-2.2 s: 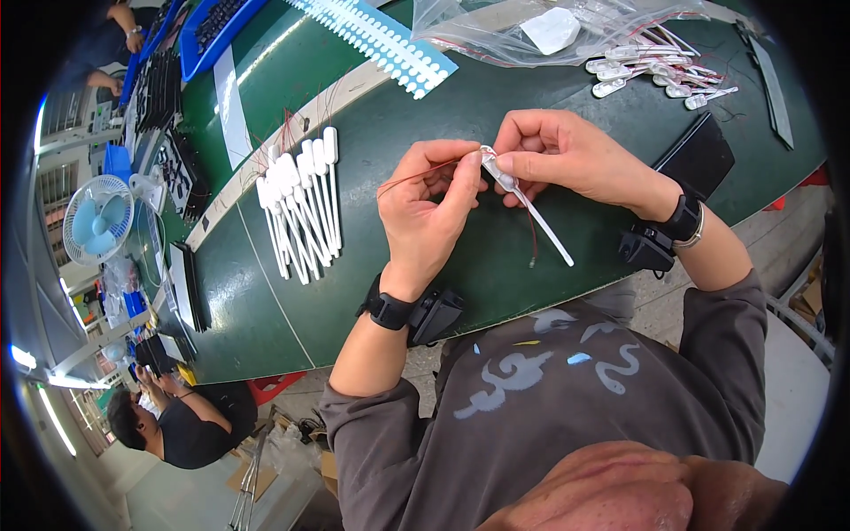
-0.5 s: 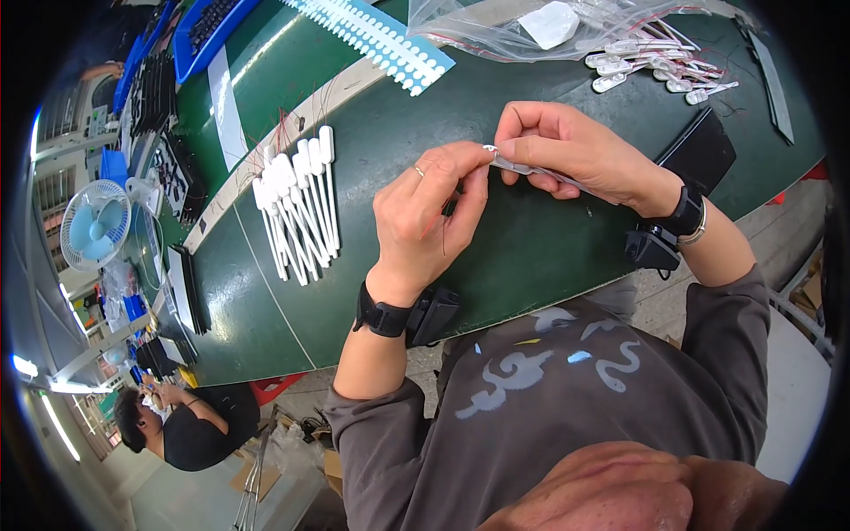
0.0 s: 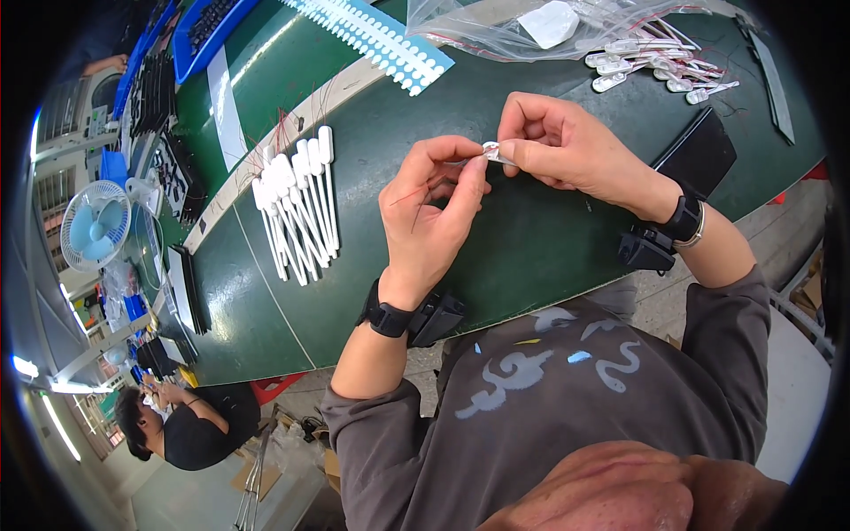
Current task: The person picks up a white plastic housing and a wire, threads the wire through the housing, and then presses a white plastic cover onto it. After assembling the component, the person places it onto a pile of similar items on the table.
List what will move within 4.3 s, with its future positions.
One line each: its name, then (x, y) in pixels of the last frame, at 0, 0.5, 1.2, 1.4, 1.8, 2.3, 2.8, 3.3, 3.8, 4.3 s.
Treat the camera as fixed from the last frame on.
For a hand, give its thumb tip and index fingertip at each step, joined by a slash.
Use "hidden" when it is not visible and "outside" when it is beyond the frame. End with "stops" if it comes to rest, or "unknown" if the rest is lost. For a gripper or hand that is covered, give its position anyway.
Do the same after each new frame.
white plastic housing with red and black wires: (498, 155) (497, 157) (493, 158) (512, 156) (522, 161) (524, 171) (514, 117) (698, 98) (686, 134) (578, 149)
right hand: (502, 150)/(512, 152) (502, 151)/(512, 154) (499, 165)/(517, 161) (500, 167)/(523, 162) (509, 172)/(533, 164) (514, 185)/(533, 175) (520, 126)/(537, 129) (710, 50)/(699, 58) (700, 92)/(683, 98) (593, 94)/(562, 93)

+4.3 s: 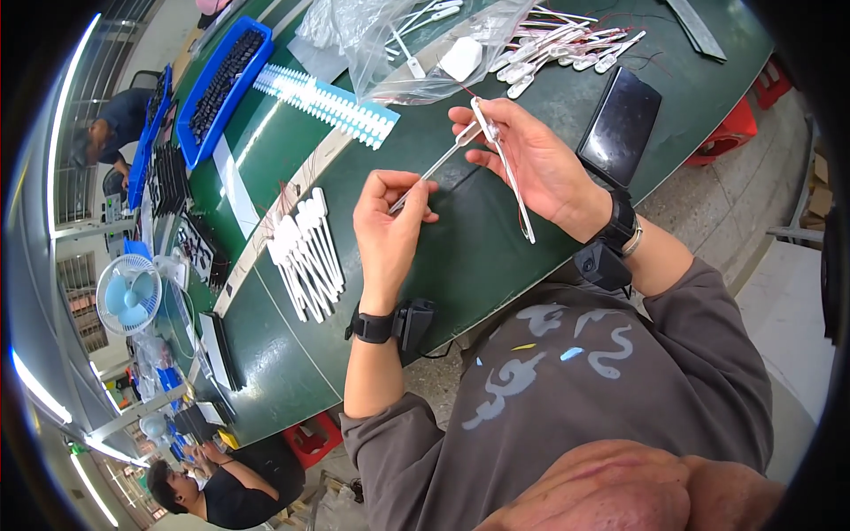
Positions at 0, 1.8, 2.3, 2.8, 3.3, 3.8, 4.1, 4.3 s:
white plastic housing with red and black wires: (498, 149) (470, 214) (477, 219) (469, 214) (462, 198) (460, 200) (468, 205) (469, 208)
white plastic cover: (444, 158) (467, 171) (478, 176) (409, 163) (428, 164) stops
left hand: (417, 180)/(419, 179) (461, 199)/(476, 205) (469, 202)/(483, 210) (407, 179)/(397, 173) (464, 201)/(467, 196) (463, 203)/(469, 204) (469, 208)/(476, 207) (474, 212)/(479, 211)
right hand: (492, 102)/(471, 111) (508, 162)/(477, 170) (505, 168)/(485, 175) (503, 163)/(487, 168) (484, 175)/(471, 173) (497, 178)/(476, 158) (499, 196)/(482, 189) (497, 191)/(486, 189)

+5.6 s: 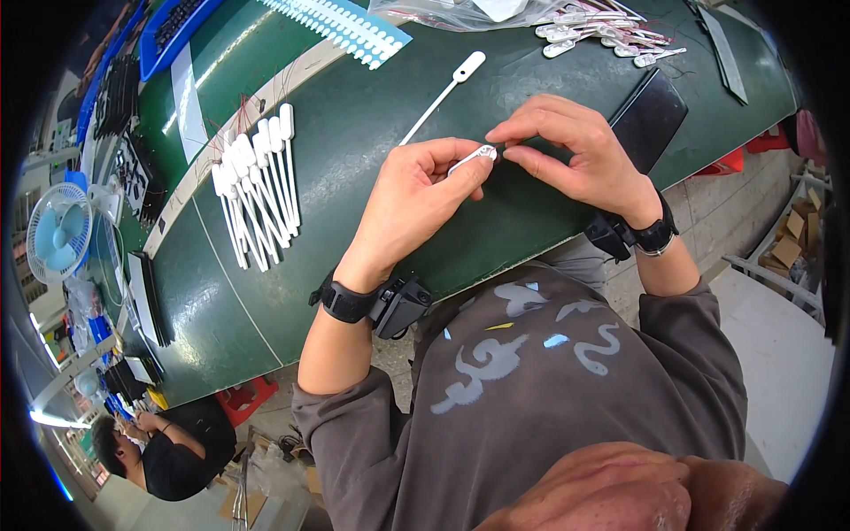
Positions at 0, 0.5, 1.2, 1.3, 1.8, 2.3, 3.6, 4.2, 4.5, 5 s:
white plastic housing with red and black wires: (478, 155) (481, 158) (477, 156) (476, 156) (470, 151) (475, 154) (461, 150) (457, 145) (467, 153) (467, 156)
right hand: (520, 152)/(504, 140) (515, 143)/(501, 136) (516, 149)/(507, 142) (516, 150)/(507, 142) (566, 83)/(566, 56) (507, 150)/(498, 141) (551, 82)/(537, 82) (522, 122)/(490, 115) (521, 99)/(493, 95) (533, 83)/(526, 75)

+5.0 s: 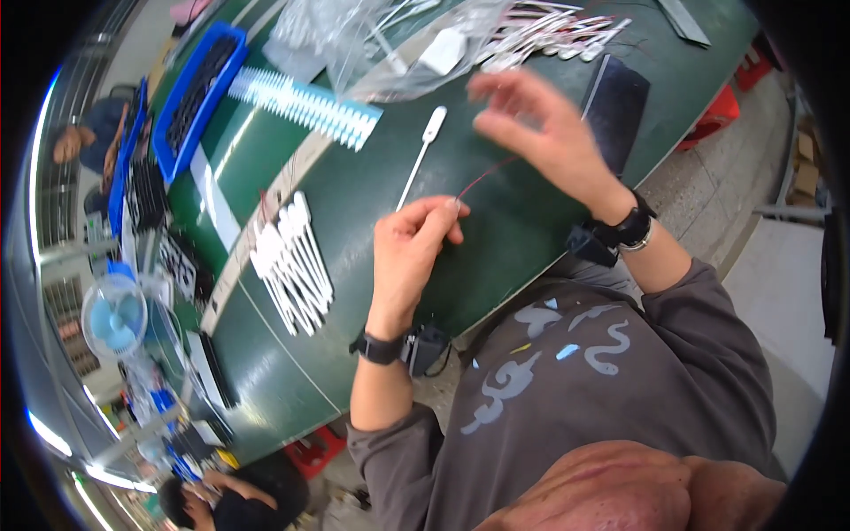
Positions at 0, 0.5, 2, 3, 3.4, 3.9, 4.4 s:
white plastic housing with red and black wires: (453, 206) (438, 219) (444, 197) (446, 201) (446, 199) (449, 211) (451, 215)
left hand: (449, 205)/(463, 212) (452, 208)/(451, 215) (442, 202)/(452, 201) (446, 207)/(445, 189) (444, 204)/(452, 196) (454, 216)/(445, 191) (457, 218)/(439, 166)
right hand: (481, 129)/(475, 123) (472, 202)/(462, 198) (457, 186)/(461, 187) (467, 187)/(468, 190) (466, 187)/(467, 190) (471, 196)/(474, 194) (472, 200)/(476, 194)

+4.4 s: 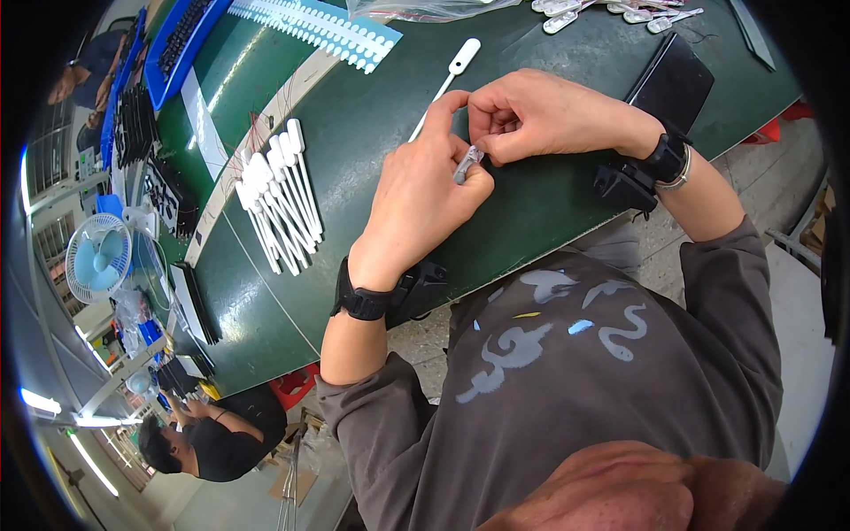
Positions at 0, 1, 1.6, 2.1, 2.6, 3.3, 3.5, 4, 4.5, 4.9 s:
white plastic housing with red and black wires: (467, 163) (454, 132) (446, 109) (439, 110) (440, 118) (454, 109) (455, 109) (453, 107) (447, 105) (458, 100)
white plastic cover: (441, 89) (444, 71) (413, 117) (391, 111) (397, 111) (448, 110) (449, 111) (448, 108) (445, 103) (456, 97)
left hand: (474, 168)/(461, 104) (454, 62)/(446, 45) (420, 128)/(411, 103) (407, 118)/(395, 93) (407, 118)/(397, 90) (440, 128)/(439, 106) (443, 129)/(441, 105) unknown
right hand: (495, 150)/(501, 144) (498, 100)/(500, 104) (489, 87)/(492, 92) (484, 85)/(488, 92) (483, 91)/(491, 97) (483, 91)/(486, 99) (481, 88)/(484, 100) (474, 84)/(480, 103) (474, 85)/(470, 99) (473, 109)/(473, 98)

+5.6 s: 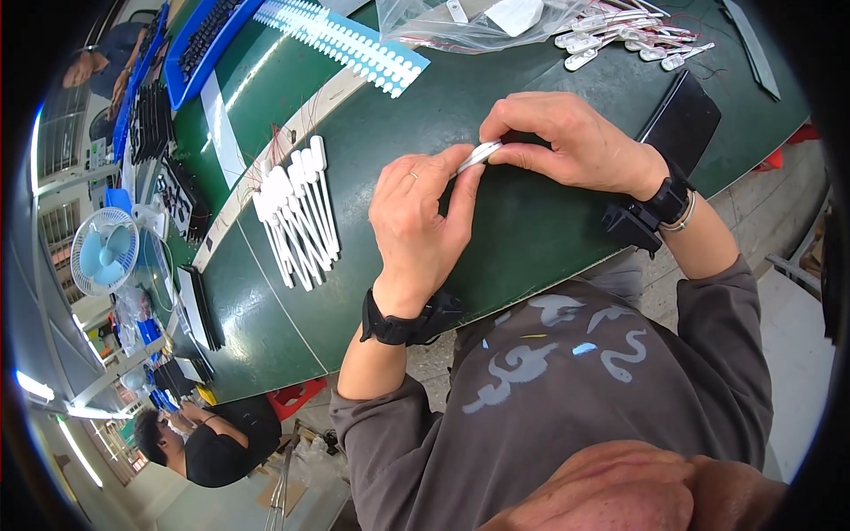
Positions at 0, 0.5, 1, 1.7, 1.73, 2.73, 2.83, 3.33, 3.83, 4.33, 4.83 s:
white plastic housing with red and black wires: (477, 159) (450, 157) (521, 154) (498, 169) (498, 169) (504, 172) (507, 173) (512, 171) stops
white plastic cover: (473, 155) (448, 152) (516, 152) (495, 168) (495, 168) (501, 171) (504, 172) (509, 172) stops
left hand: (470, 172)/(466, 151) (458, 162)/(444, 142) (472, 174)/(463, 166) (463, 162)/(467, 152) (463, 163)/(467, 153) (470, 168)/(472, 163) (472, 167)/(470, 162) (470, 167)/(466, 158) (472, 173)/(470, 161) stops
right hand: (503, 159)/(498, 141) (540, 72)/(516, 46) (509, 129)/(487, 143) (498, 164)/(493, 179) stops

